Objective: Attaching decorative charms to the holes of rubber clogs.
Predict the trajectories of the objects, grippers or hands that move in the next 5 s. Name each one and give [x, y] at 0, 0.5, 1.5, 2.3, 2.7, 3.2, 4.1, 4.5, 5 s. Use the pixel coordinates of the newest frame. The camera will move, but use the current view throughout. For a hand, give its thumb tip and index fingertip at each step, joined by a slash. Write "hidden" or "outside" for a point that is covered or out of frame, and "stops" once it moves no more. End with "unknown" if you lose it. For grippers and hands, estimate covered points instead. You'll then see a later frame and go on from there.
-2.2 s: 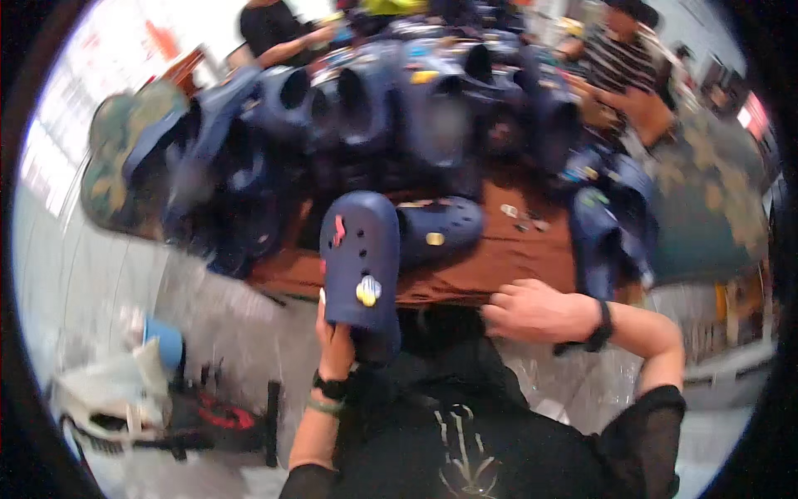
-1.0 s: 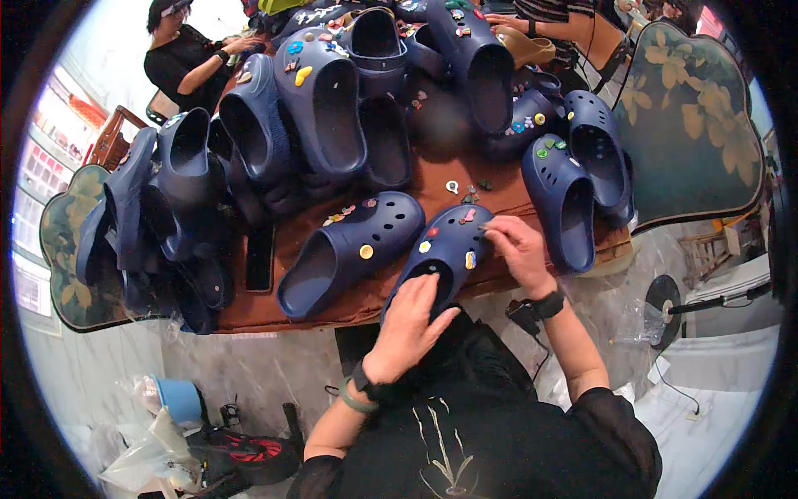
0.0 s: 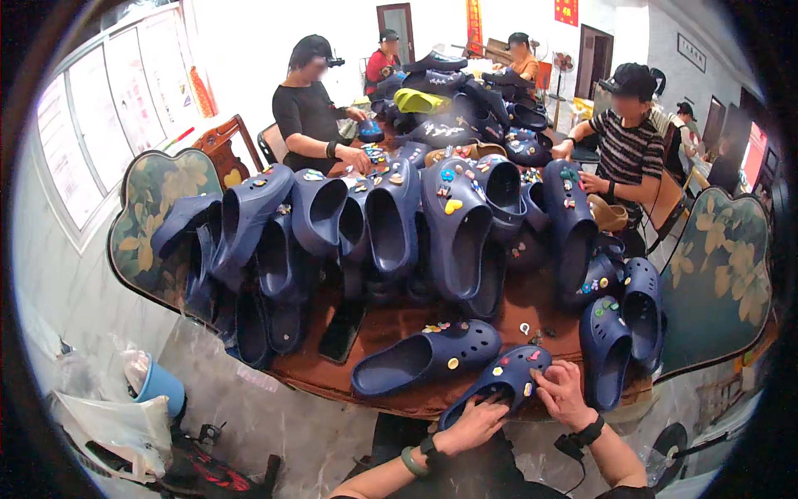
navy clog with pink, red and white flower charms: [499, 384] [499, 385] [492, 387] [486, 392] [484, 393] [489, 394] stops
brown half-round charm: hidden hidden [519, 389] [524, 394] [528, 397] [533, 400] stops
small green charm: [534, 341] [534, 341] [534, 341] [534, 341] [534, 341] [534, 343] [529, 367] [526, 378] [530, 378]
left hand: [506, 419]/[503, 415] [493, 423]/[500, 413] [479, 422]/[477, 414] [497, 424]/[478, 423] [494, 428]/[478, 425] [496, 428]/[489, 420] [498, 430]/[485, 427] stops
right hand: [540, 393]/[534, 378] [537, 384]/[539, 376] [550, 364]/[551, 359] [529, 402]/[535, 398] [534, 398]/[536, 395] [532, 349]/[533, 338] [525, 385]/[521, 364] [527, 379]/[526, 371] [537, 387]/[533, 376]

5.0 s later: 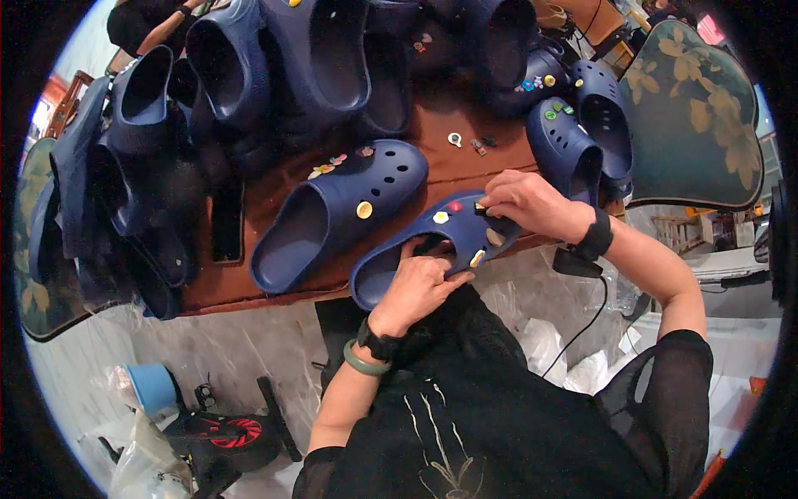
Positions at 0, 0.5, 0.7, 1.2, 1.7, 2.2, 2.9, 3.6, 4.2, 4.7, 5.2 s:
navy clog with pink, red and white flower charms: [433, 246] [427, 249] [427, 245] [437, 245] [507, 221] [505, 199] [595, 202] outside [319, 6] stops
navy clog with yellow heart charm: [320, 50] [320, 50] [320, 50] [320, 50] [320, 50] [320, 50] [320, 50] [247, 198] [421, 284] [429, 270] [435, 254]
brown half-round charm: [495, 237] [495, 237] [495, 237] [495, 237] [549, 226] [522, 135] [587, 133] hidden hidden hidden hidden
small green charm: [481, 208] [475, 209] [477, 203] [487, 211] [528, 178] [480, 129] [544, 142] hidden hidden hidden hidden
blue flower charm: outside outside outside outside outside outside outside [207, 122] [435, 235] hidden hidden
white cartoon figure charm: hidden hidden hidden hidden hidden hidden hidden [278, 169] [469, 285] [476, 243] [475, 231]
left hand: [467, 281]/[447, 280] [466, 284]/[451, 281] [475, 279]/[445, 285] [473, 286]/[453, 284] [495, 298]/[495, 256] [350, 385]/[350, 351] [293, 49]/[228, 51] [221, 269]/[194, 218] [356, 331]/[363, 275] [395, 282]/[396, 237] [395, 284]/[392, 240]
right hand: [494, 219]/[485, 204] [507, 239]/[496, 229] [509, 236]/[500, 224] [520, 222]/[523, 194] [443, 306]/[456, 254] [516, 255]/[498, 206] [614, 260]/[587, 210] [463, 37]/[451, 2] [363, 16]/outside [439, 211]/[430, 198] [505, 182]/[496, 196]

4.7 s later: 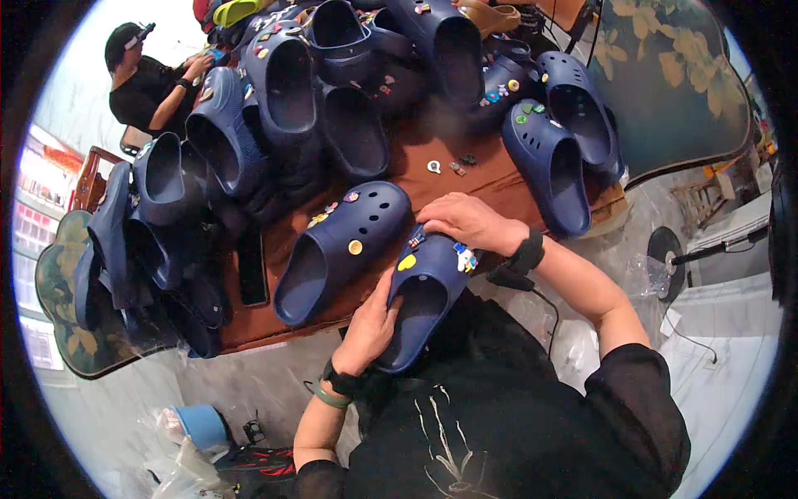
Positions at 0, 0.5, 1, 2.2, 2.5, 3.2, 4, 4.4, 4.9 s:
navy clog with yellow heart charm: [426, 289] [431, 274] stops
white cartoon figure charm: [465, 258] [463, 248] [467, 240] [478, 171] hidden hidden [478, 169] stops
round white and pink charm: [434, 166] [434, 166] [434, 166] [434, 166] [434, 166] [454, 170] [464, 243] stops
right hand: [426, 236]/[418, 225] [481, 197]/[478, 212] [453, 246]/[475, 259] [492, 159]/[494, 157] [458, 176]/[456, 171] [454, 177]/[453, 162] [487, 263]/[468, 243] [493, 236]/[471, 228] [468, 177]/[466, 167]

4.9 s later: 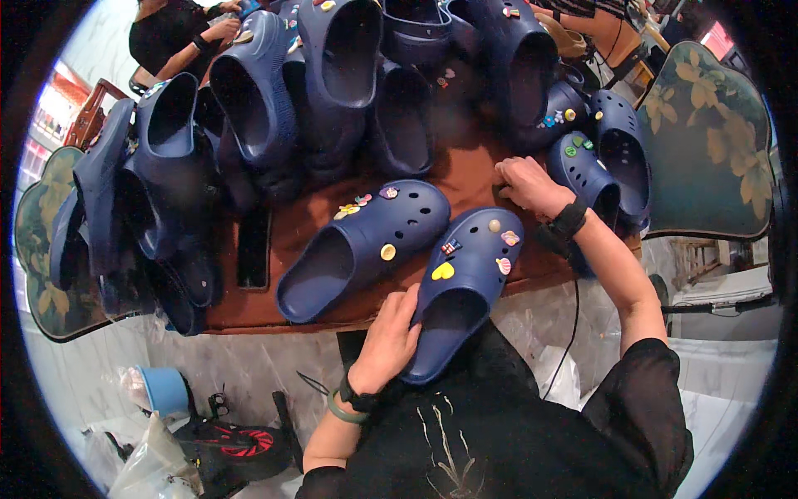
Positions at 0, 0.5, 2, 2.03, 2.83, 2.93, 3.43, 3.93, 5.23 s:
navy clog with yellow heart charm: [461, 289] [458, 290] [457, 293] [456, 292] [459, 288] [455, 288] [451, 292] [286, 165] [273, 28]
round white and pink charm: [504, 266] [504, 266] [504, 266] [504, 266] hidden hidden hidden [288, 77] hidden
small dark charm: [500, 188] [482, 220] [468, 228] [467, 227] [476, 233] [472, 233] hidden hidden hidden
left hand: [417, 327]/[419, 285] [415, 325]/[418, 285] [419, 323]/[420, 284] [417, 323]/[418, 284] [420, 320]/[420, 281] [420, 320]/[419, 281] [424, 314]/[424, 287] [269, 241]/[264, 207] [258, 151]/[253, 137]
right hand: [502, 193]/[502, 182] [490, 225]/[486, 211] [477, 233]/[476, 224] [476, 232]/[475, 223] [481, 250]/[485, 240] [474, 249]/[483, 238] [490, 251]/[491, 226] [538, 282]/[544, 264] [559, 221]/[557, 219]

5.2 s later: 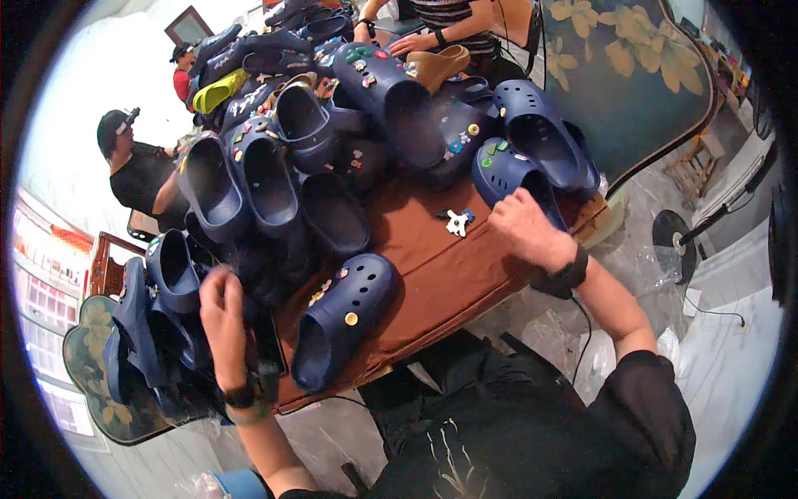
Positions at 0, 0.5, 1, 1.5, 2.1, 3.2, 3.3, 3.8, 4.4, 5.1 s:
navy clog with round yellow charm: [344, 318] [343, 317] [355, 322] [356, 322] [356, 324] [356, 318] [349, 323] [374, 320] [370, 314] [377, 293]
yellow crescent moon charm: [443, 216] [441, 213] [389, 279] [377, 303] [376, 304] [389, 296] [388, 297] [414, 293] [403, 287] [370, 249]
left hand: [233, 281]/[228, 272] [347, 332]/[342, 333] [362, 322]/[366, 316] [362, 323]/[367, 311] [360, 327]/[365, 306] [367, 324]/[369, 299] [371, 328]/[375, 304] [399, 323]/[398, 295] [390, 330]/[385, 330] [412, 350]/[412, 323]
right hand: [502, 229]/[499, 228] [447, 209]/[448, 208] [403, 275]/[397, 267] [398, 320]/[381, 305] [393, 322]/[382, 310] [404, 308]/[401, 300] [395, 293]/[397, 289] [412, 296]/[399, 250] [423, 295]/[429, 257] [408, 355]/[404, 306]

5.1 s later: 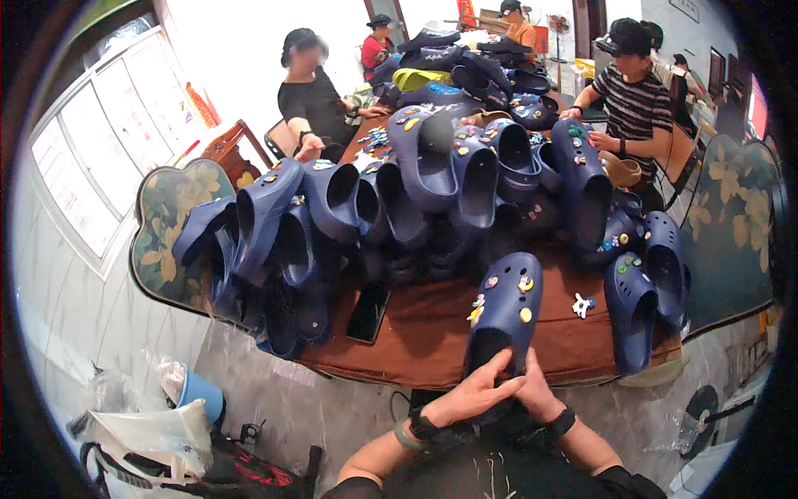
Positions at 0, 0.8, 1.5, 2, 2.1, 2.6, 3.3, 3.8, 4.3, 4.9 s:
navy clog with round yellow charm: [504, 322] [510, 335] [487, 316] [497, 325] [483, 333] [462, 353] [460, 343] stops
blue flower charm: [590, 302] [590, 302] [590, 302] [590, 302] [590, 302] [586, 300] [567, 319] [468, 244] [339, 158] hidden
white cartoon figure charm: [581, 306] [581, 306] [581, 306] [581, 306] [581, 306] [575, 302] [564, 308] [436, 376] [330, 158] hidden
yellow crescent moon charm: [526, 284] [527, 291] [496, 276] [519, 294] [506, 311] [501, 349] [495, 330] [502, 329] stops
left hand: [519, 376]/[524, 357] [325, 254]/[300, 236] [486, 365]/[454, 315] [470, 371]/[464, 321] [453, 363]/[451, 324] [422, 356]/[439, 326] [425, 339]/[420, 312] [438, 377]/[458, 378] [323, 147]/[344, 149] [408, 291]/[418, 298]
right hand: [496, 383]/[512, 345] [527, 359]/[527, 340] [507, 399]/[516, 364] [512, 409]/[513, 387] [523, 399]/[523, 389] [582, 302]/[584, 296] [559, 323]/[562, 316] [447, 407]/[444, 377] [514, 409]/[520, 394] [541, 411]/[542, 406]

